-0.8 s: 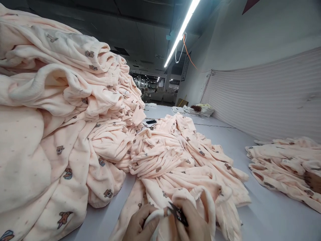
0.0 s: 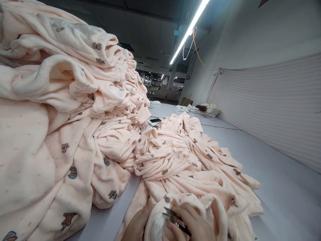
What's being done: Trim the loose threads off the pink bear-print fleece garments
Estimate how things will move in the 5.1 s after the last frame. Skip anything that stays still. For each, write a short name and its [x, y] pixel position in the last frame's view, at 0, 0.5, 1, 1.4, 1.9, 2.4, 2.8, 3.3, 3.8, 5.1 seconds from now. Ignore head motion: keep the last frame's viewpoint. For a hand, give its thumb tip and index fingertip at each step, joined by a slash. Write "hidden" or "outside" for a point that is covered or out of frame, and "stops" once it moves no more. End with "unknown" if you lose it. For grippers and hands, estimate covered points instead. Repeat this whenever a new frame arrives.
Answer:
black thread snips: [176, 220] [178, 236] [181, 201] [195, 216] [191, 228] [191, 210] [191, 221] [195, 220] [198, 221] [196, 232]
pink bear-print fleece garment: [160, 218] [163, 222] [164, 221] [175, 218] [177, 222] [179, 220] [175, 222] [177, 222] [178, 223] [188, 224]
left hand: [155, 198]/[170, 200] [156, 185]/[171, 196] [152, 224]/[150, 226] [165, 215]/[164, 221] [169, 232]/outside [177, 222]/[179, 220] [172, 206]/[183, 203] [173, 206]/[184, 202] [175, 208]/[183, 200] [174, 195]/[197, 201]
right hand: [171, 222]/[170, 213] [164, 235]/[164, 226] [175, 202]/[171, 194] [192, 215]/[186, 206] [186, 229]/[182, 224] [190, 213]/[185, 211] [187, 222]/[184, 211] [189, 219]/[184, 214] [190, 221]/[188, 212] [196, 236]/[192, 224]

